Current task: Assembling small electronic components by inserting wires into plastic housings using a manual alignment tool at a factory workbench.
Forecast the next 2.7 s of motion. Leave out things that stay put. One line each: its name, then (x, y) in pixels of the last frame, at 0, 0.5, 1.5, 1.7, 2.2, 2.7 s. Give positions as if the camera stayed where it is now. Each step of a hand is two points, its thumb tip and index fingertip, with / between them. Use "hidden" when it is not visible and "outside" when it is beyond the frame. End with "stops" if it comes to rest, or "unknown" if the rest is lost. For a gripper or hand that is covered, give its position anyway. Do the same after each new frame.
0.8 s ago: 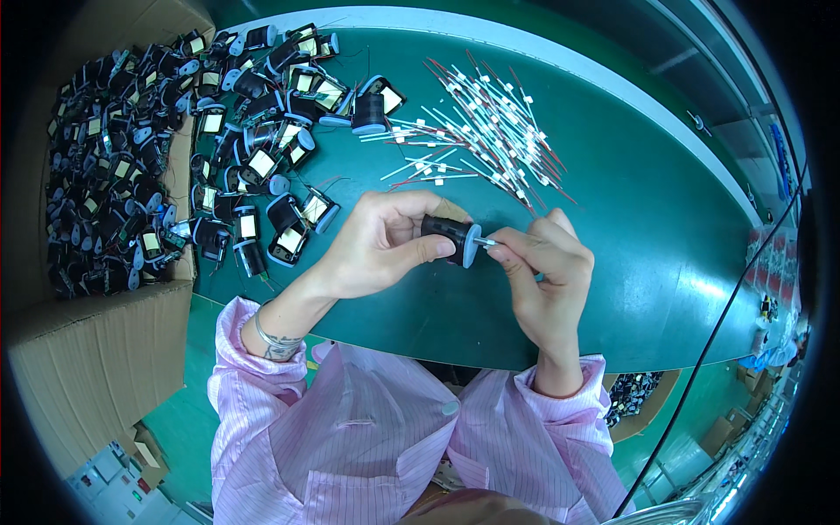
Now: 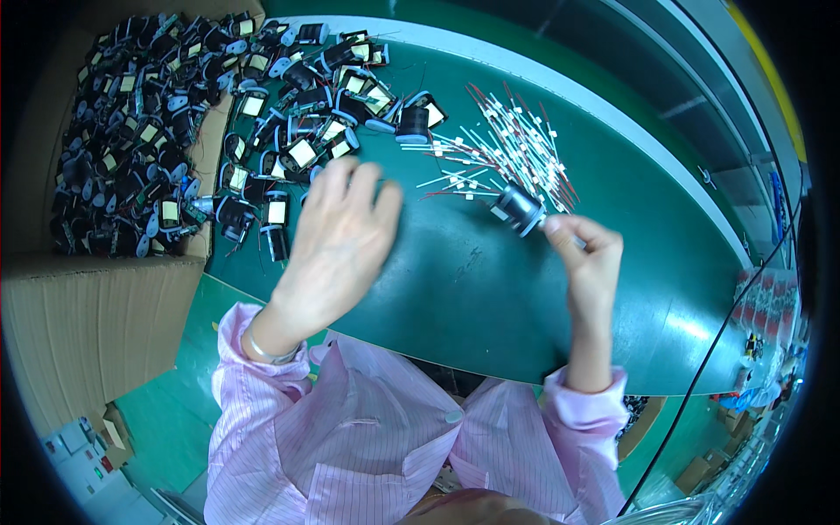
black housing with blue-grey end cap: (518, 210) (631, 90) stops
black housing with blue-grey cap and yellow label: (374, 207) (381, 210) (454, 211) (464, 221) (468, 227) (468, 229)
left hand: (383, 225)/(398, 185) (371, 216)/(390, 190) (479, 211)/(488, 197) (482, 256)/(488, 242) (481, 259)/(488, 253) (484, 247)/(489, 240)
right hand: (547, 217)/(547, 218) (565, 122)/(566, 122) (524, 248)/(520, 242) (514, 248)/(511, 246) (518, 249)/(516, 247) (521, 246)/(519, 246)

